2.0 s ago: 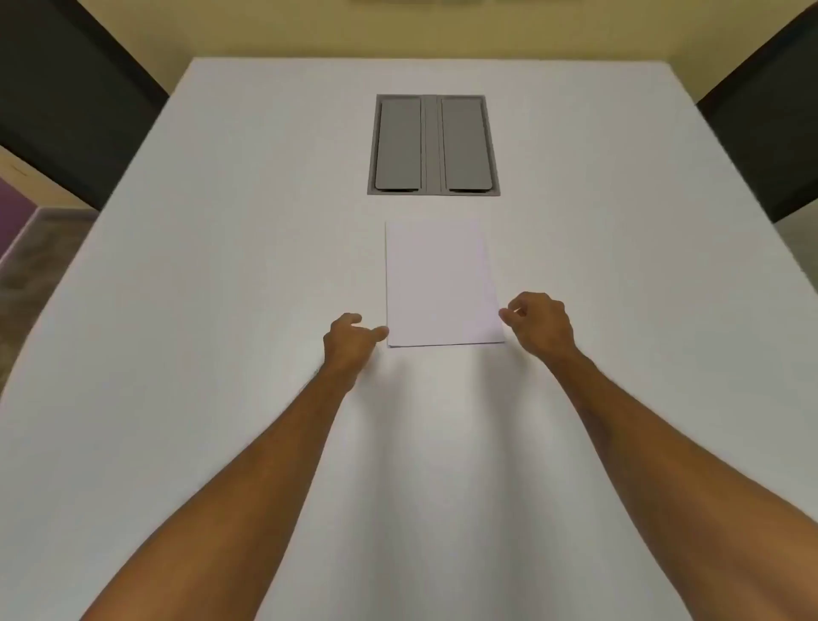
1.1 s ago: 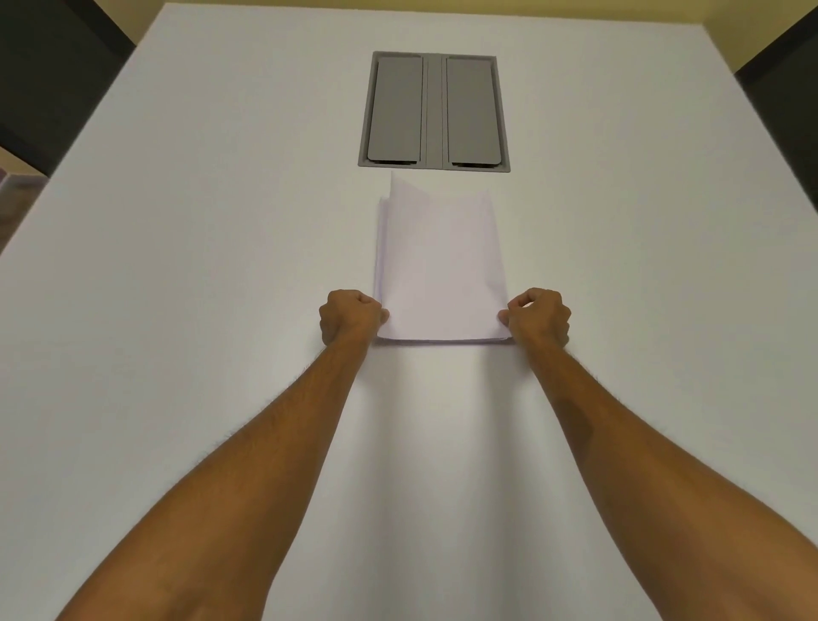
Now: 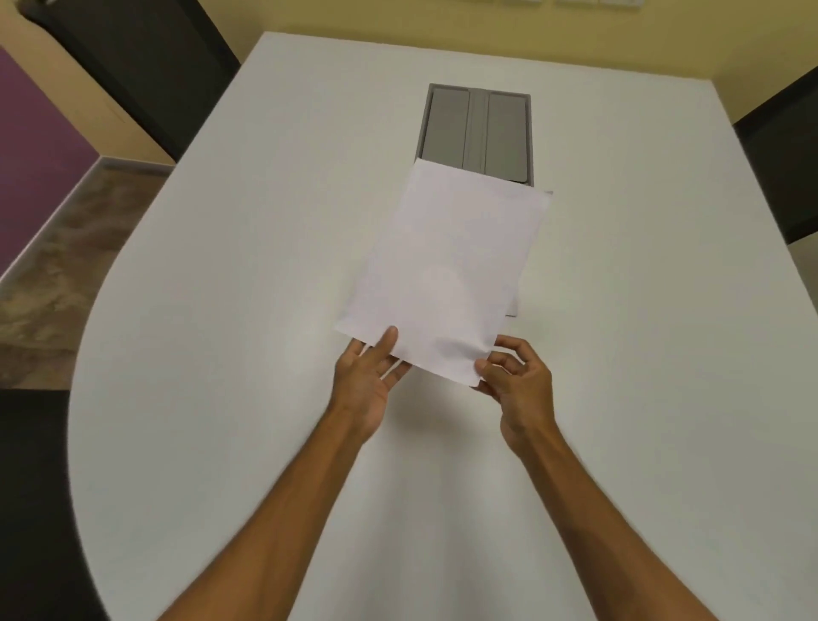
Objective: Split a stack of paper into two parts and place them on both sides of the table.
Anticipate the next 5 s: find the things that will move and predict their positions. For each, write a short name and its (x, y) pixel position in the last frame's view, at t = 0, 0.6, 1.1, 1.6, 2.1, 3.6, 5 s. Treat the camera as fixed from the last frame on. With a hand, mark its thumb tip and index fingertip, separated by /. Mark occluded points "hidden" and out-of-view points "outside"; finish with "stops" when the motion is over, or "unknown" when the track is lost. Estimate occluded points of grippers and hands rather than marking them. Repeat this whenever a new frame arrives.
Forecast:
white paper sheet: (444, 269) (342, 390) (276, 430) (266, 425) (269, 427) (230, 415) (230, 415)
left hand: (396, 331)/(388, 315) (245, 439)/(246, 415) (167, 478)/(157, 471) (186, 518)/(155, 465) (190, 517)/(156, 465) (413, 318)/(393, 315) (423, 293)/(416, 295)
right hand: (476, 368)/(486, 344) (433, 374)/(433, 365) (332, 421)/(333, 409) (311, 412)/(313, 405) (302, 442)/(296, 408) (510, 337)/(515, 333) (515, 305)/(520, 302)

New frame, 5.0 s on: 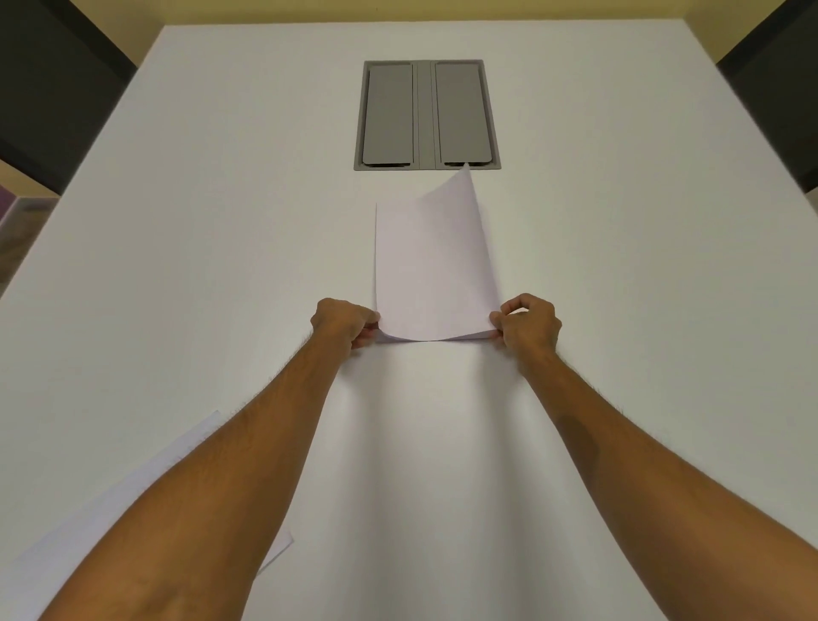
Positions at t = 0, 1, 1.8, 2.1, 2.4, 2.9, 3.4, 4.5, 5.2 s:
white paper sheet: (435, 265) (456, 302) (580, 521) (696, 593) (752, 595) (741, 555) (727, 550) (759, 568) (763, 582)
left hand: (378, 322)/(369, 325) (389, 408)/(390, 394) outside/(554, 587) (602, 616)/(596, 611) (634, 583)/(639, 593) (693, 579)/(651, 479) (671, 587)/(644, 495) (706, 595)/(663, 508) outside
right hand: (496, 321)/(501, 317) (566, 400)/(557, 378) outside outside outside outside outside outside outside

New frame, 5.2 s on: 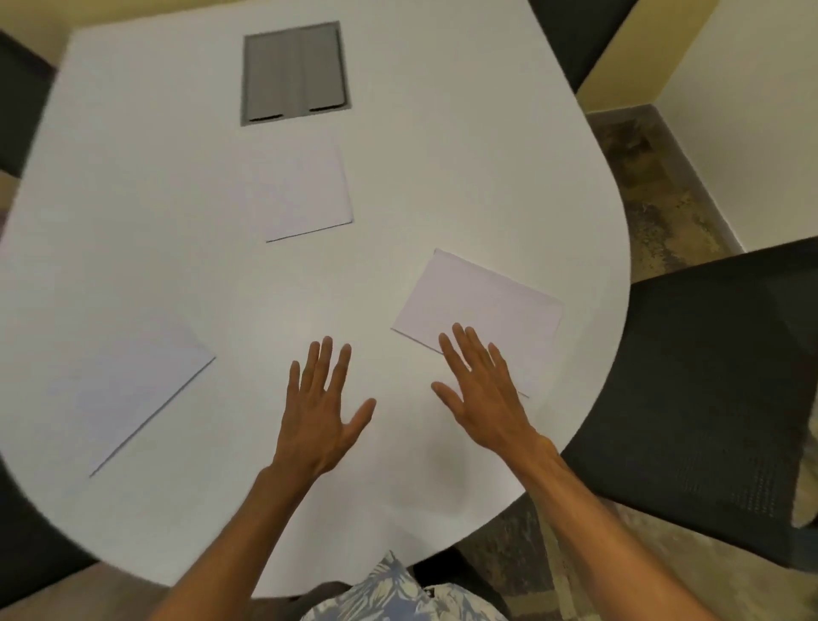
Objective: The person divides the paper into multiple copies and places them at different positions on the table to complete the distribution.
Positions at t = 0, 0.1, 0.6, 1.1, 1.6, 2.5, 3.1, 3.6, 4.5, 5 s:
left hand: (373, 398)/(343, 345) (344, 418)/(312, 362) outside outside outside outside outside outside outside outside
right hand: (438, 382)/(448, 334) (404, 393)/(413, 341) (77, 613)/(87, 514) outside outside outside outside outside outside outside

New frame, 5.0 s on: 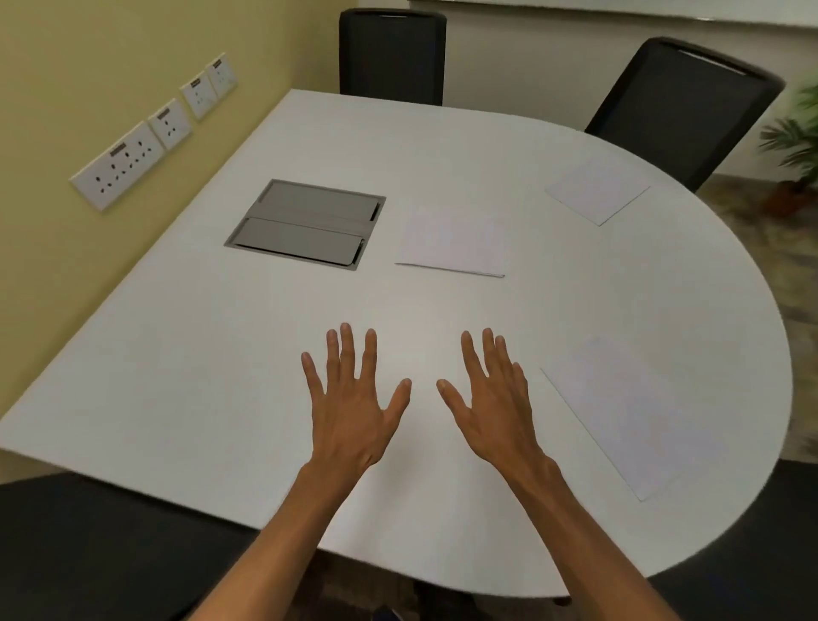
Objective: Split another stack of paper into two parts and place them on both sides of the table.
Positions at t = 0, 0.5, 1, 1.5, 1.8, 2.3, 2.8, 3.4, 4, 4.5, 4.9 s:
white paper sheet: (454, 242) (454, 242) (454, 242) (454, 248) (456, 248) (463, 234) (439, 230) (361, 250) (282, 325) (248, 356) (234, 363)
left hand: (405, 381)/(367, 331) (426, 281)/(404, 256) (409, 254)/(395, 255) (402, 266)/(399, 260) (397, 261)/(397, 261) (407, 248)/(398, 254) (437, 252)/(436, 256) (342, 272)/(337, 258) (215, 313)/(206, 310) (236, 410)/(192, 399) (231, 419)/(187, 403)
right hand: (444, 380)/(474, 332) (472, 285)/(489, 268) (499, 261)/(510, 261) (498, 268)/(511, 272) (502, 269)/(508, 270) (505, 265)/(511, 261) (468, 273)/(475, 269) (414, 264)/(415, 262) (313, 330)/(313, 320) (271, 366)/(276, 357) (281, 353)/(288, 342)

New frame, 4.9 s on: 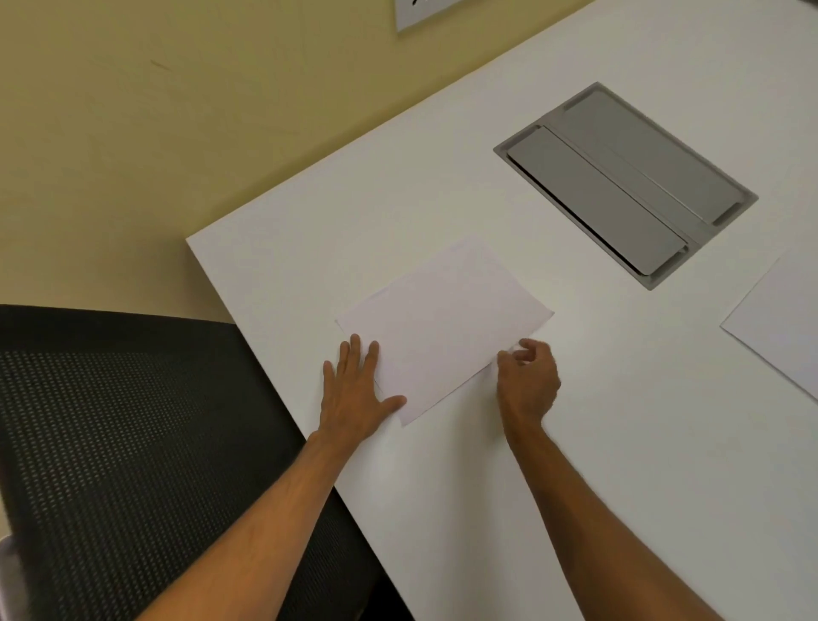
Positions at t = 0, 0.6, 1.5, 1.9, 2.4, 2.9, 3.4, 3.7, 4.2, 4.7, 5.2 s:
white paper sheet: (441, 327) (434, 325) (428, 315) stops
left hand: (403, 392)/(368, 337) (396, 394)/(360, 339) (426, 386)/(389, 329) (574, 506)/(556, 397) outside unknown
right hand: (504, 354)/(518, 345) (487, 353)/(499, 320) (514, 370)/(538, 332) (613, 483)/(665, 432) unknown

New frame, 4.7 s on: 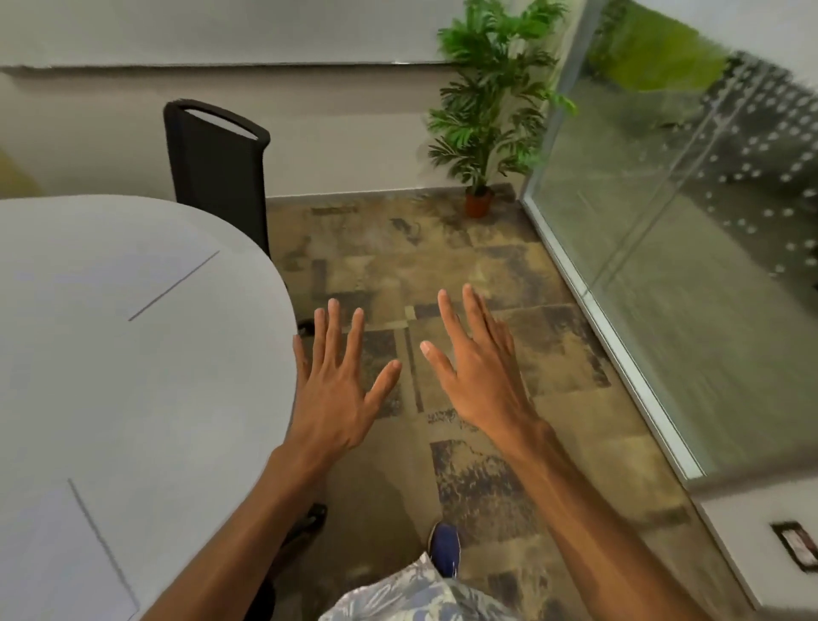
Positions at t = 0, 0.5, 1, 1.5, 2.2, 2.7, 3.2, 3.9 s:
left hand: (392, 361)/(353, 307) (385, 221)/(352, 186) (337, 114)/(309, 86) (301, 68)/(272, 42) (213, 44)/(179, 28) (137, 40)/(96, 30) (58, 42)/(18, 48) outside
right hand: (428, 341)/(447, 291) (411, 207)/(419, 175) (362, 110)/(368, 86) (332, 62)/(330, 43) (231, 34)/(219, 19) (142, 34)/(121, 20) (50, 45)/(15, 30) outside

